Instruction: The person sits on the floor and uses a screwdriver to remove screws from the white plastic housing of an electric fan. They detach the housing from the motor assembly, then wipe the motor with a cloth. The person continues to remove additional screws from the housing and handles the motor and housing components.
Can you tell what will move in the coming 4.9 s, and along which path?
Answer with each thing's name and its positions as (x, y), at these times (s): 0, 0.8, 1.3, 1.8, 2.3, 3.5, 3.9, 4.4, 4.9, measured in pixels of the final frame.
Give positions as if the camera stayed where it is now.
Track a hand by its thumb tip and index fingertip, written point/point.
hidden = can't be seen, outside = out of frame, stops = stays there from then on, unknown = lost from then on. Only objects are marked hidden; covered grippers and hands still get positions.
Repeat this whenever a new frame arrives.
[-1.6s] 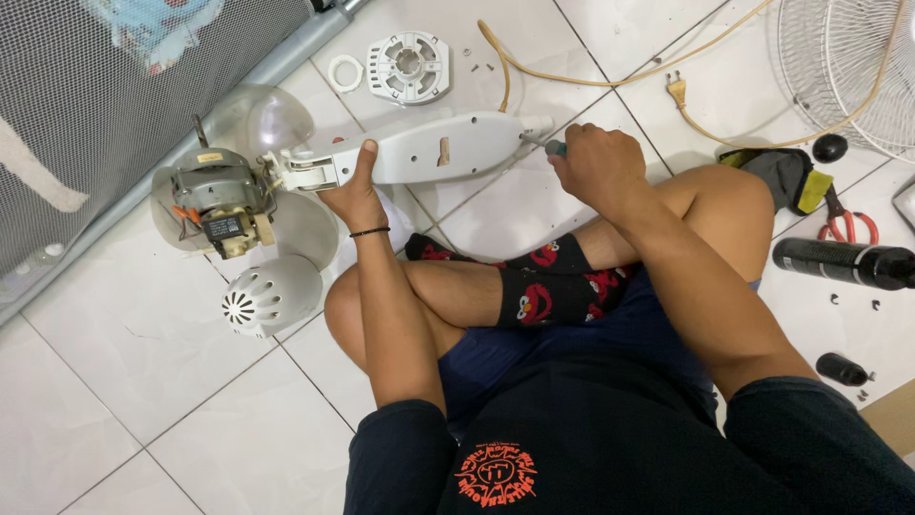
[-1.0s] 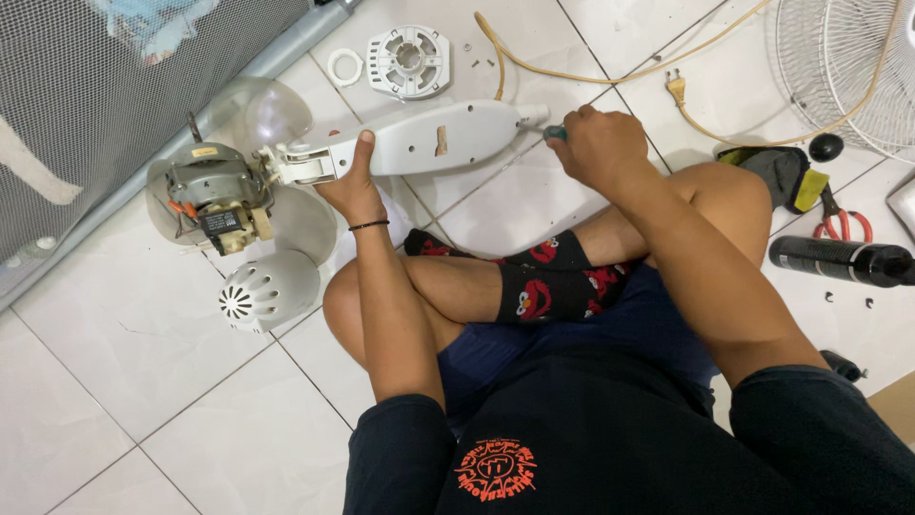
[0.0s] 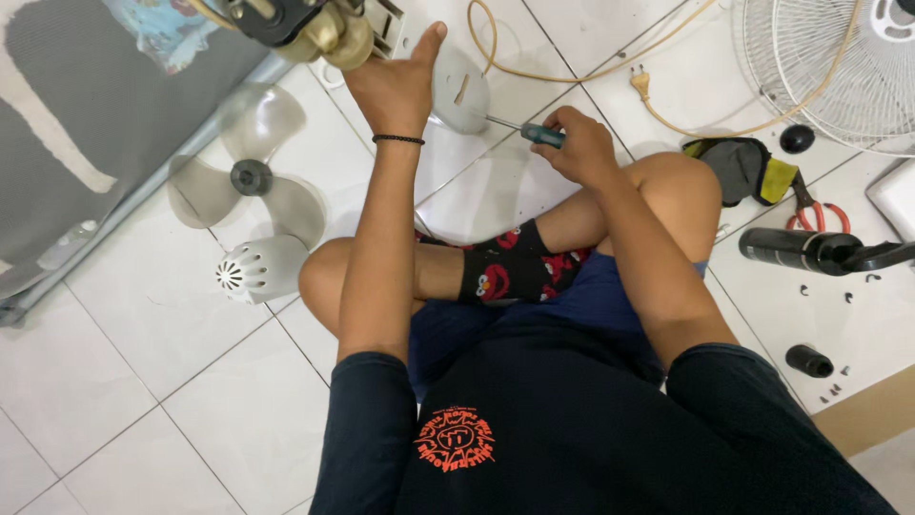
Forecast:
white fan housing with attached motor: (407, 43) (456, 32) (468, 32) (480, 32) (447, 43) stops
teal-handled screwdriver: (530, 132) (531, 115) (532, 123) (525, 129) (519, 128) stops
left hand: (441, 29)/(381, 20) outside unknown
right hand: (535, 149)/(551, 130) (531, 129)/(551, 117) (527, 140)/(556, 120) (526, 148)/(548, 121) (516, 145)/(538, 131) (515, 144)/(524, 122) (513, 139)/(519, 114) (514, 139)/(514, 116) (511, 143)/(510, 117)

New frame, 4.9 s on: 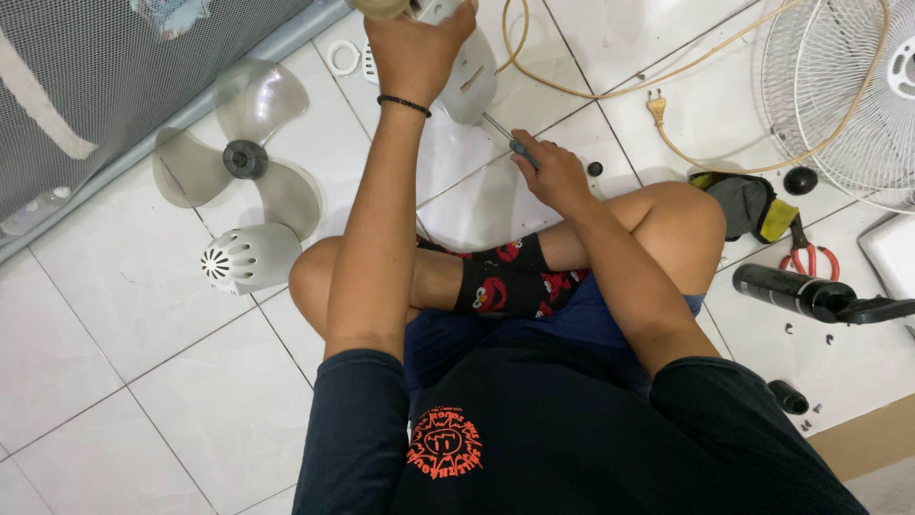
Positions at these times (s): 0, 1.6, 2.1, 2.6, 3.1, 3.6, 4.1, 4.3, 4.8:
white fan housing with attached motor: (457, 50) (426, 50) (314, 147) (317, 148) (316, 144) (363, 152) (407, 146) (408, 150) (413, 155)
teal-handled screwdriver: (516, 145) (510, 142) (555, 128) (527, 105) (525, 103) (571, 155) (576, 191) stops
small metal screw: hidden hidden (479, 65) (479, 65) (484, 64) (509, 112) (513, 146) stops
left hand: (472, 0)/(445, 5) outside (347, 122)/(295, 109) (341, 127)/(269, 125) (338, 124)/(264, 123) (376, 129)/(314, 131) (404, 125)/(356, 128) (406, 132)/(370, 127) (405, 137)/(383, 137)
right hand: (513, 157)/(514, 131) (510, 153)/(511, 126) (556, 143)/(563, 128) (528, 120)/(536, 104) (526, 117)/(534, 98) (576, 170)/(577, 150) (582, 208)/(580, 189) (585, 212)/(584, 194) (581, 211)/(577, 193)

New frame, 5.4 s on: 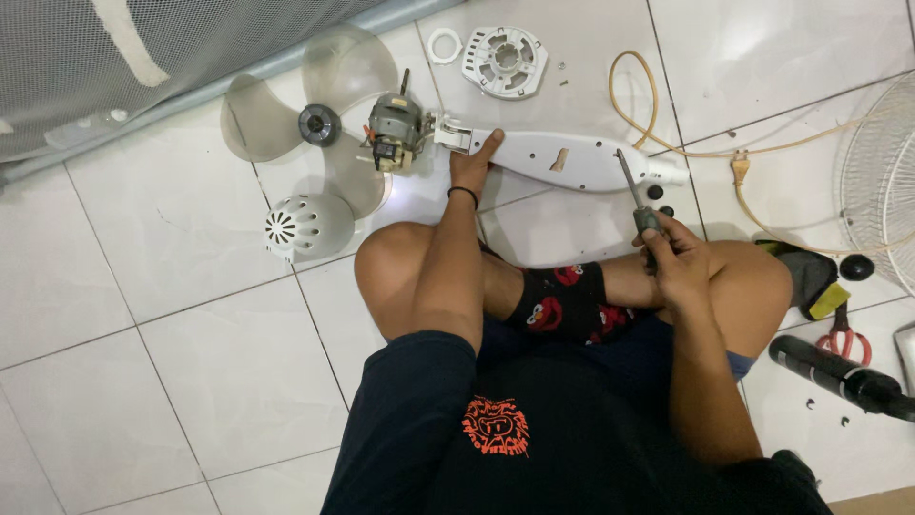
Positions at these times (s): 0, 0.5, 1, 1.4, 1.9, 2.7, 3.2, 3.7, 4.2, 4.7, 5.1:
white fan housing with attached motor: (508, 150) (513, 141) (523, 134) (523, 134) (523, 134) (523, 134) (523, 134) (523, 134) (521, 144) (500, 118) (364, 49)
teal-handled screwdriver: (643, 215) (648, 217) (628, 226) (620, 233) (618, 237) (613, 238) (613, 238) (588, 216) (593, 226) (605, 222) (630, 160)
small metal screw: (618, 152) (626, 155) (595, 167) (588, 177) (581, 179) (574, 184) (569, 186) (555, 165) (557, 165) (574, 157) (604, 70)
left hand: (500, 133)/(482, 127) (497, 135)/(484, 139) (563, 170)/(585, 185) (569, 178)/(581, 188) (564, 178)/(574, 181) (560, 184)/(569, 181) (558, 184)/(567, 185) (543, 178)/(549, 181) (451, 123)/(455, 119) (442, 102)/(442, 96) (369, 5)/outside
right hand: (647, 232)/(645, 215) (653, 235)/(650, 219) (634, 243)/(630, 227) (627, 249)/(625, 231) (623, 252)/(622, 233) (622, 251)/(614, 235) (619, 251)/(616, 232) (589, 232)/(591, 212) (601, 246)/(598, 222) (616, 248)/(614, 219) (641, 196)/(640, 156)

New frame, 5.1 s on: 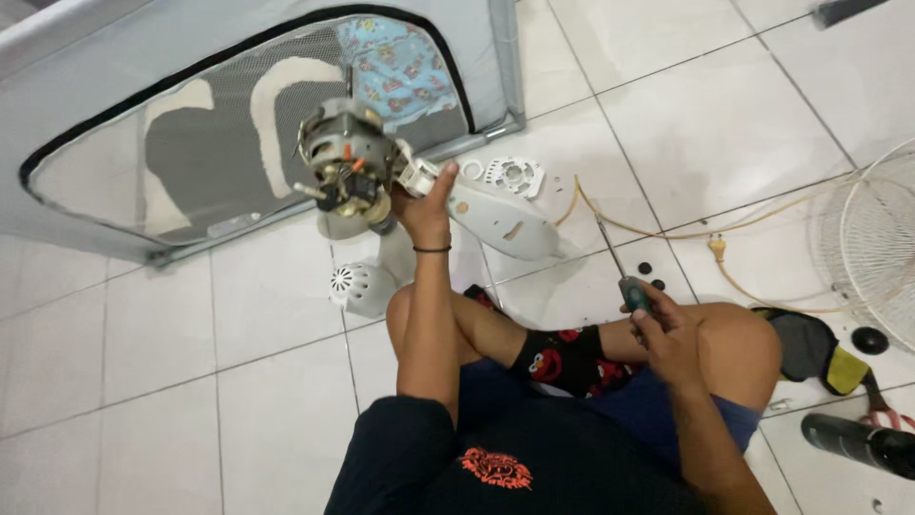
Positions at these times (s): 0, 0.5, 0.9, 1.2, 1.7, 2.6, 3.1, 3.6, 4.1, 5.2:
white fan housing with attached motor: (443, 195) (482, 201) (496, 230) (476, 223) (499, 228) (492, 217) (495, 207) (517, 219) (525, 230) (530, 232)
teal-handled screwdriver: (628, 286) (592, 321) (579, 330) (576, 327) (575, 312) (564, 303) (558, 289) (566, 284) (573, 283) (581, 288)
small metal screw: (598, 219) (564, 262) (541, 281) (535, 279) (535, 263) (523, 258) (520, 244) (534, 247) (541, 249) hidden
left hand: (451, 171)/(419, 165) (506, 186)/(457, 162) (492, 188)/(447, 178) (477, 210)/(468, 184) (502, 202)/(480, 192) (505, 180)/(495, 181) (509, 173)/(503, 176) (519, 192)/(522, 181) (515, 205)/(514, 204) (539, 213)/(537, 213)
right hand: (637, 314)/(635, 284) (601, 346)/(598, 325) (591, 353)/(587, 330) (584, 344)/(582, 320) (581, 331)/(582, 307) (570, 317)/(572, 295) (562, 303)/(567, 281) (568, 302)/(585, 287) (575, 304)/(594, 284) (580, 302)/(599, 292)

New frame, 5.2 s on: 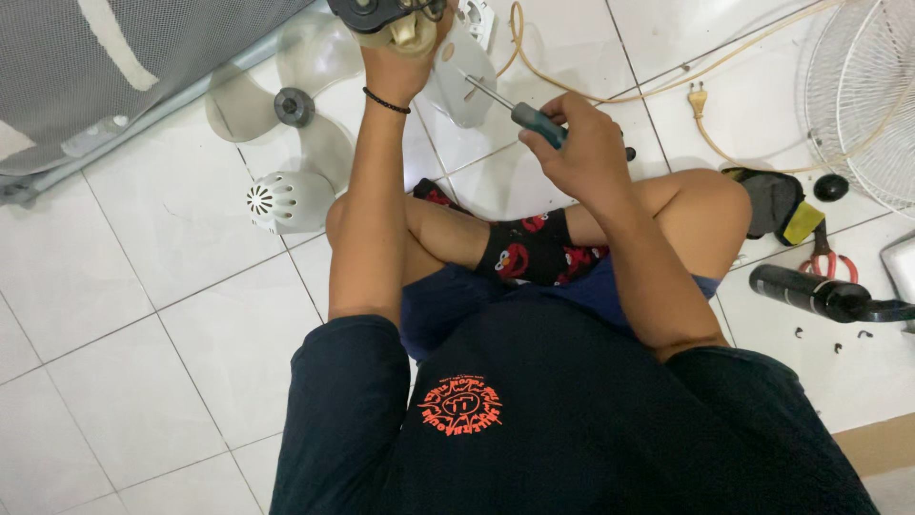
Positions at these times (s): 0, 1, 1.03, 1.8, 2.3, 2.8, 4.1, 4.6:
right hand: (522, 135)/(546, 115) (529, 133)/(548, 122) (528, 135)/(549, 120) (523, 142)/(546, 128) (527, 141)/(548, 134) (528, 140)/(548, 132) (527, 138)/(550, 119) (524, 143)/(552, 117)

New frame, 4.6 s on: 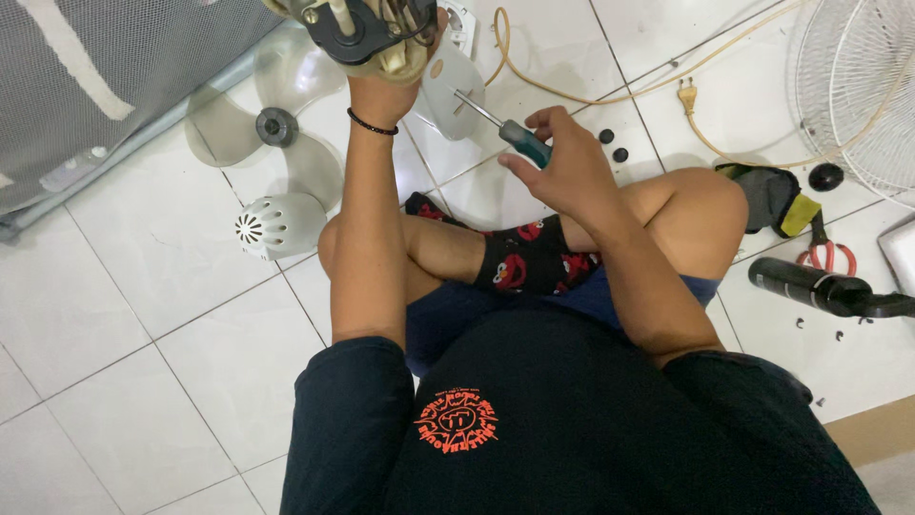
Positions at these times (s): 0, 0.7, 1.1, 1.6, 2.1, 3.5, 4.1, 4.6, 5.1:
white fan housing with attached motor: (427, 54) (426, 57) (428, 53) (430, 54) (429, 56) hidden hidden (444, 67) (417, 47)
right hand: (508, 154)/(535, 127) (511, 143)/(534, 126) (511, 145)/(537, 125) (510, 150)/(538, 119) (509, 154)/(538, 122) (518, 141)/(541, 130) (514, 137)/(528, 122) (520, 155)/(514, 114) (523, 152)/(509, 122)

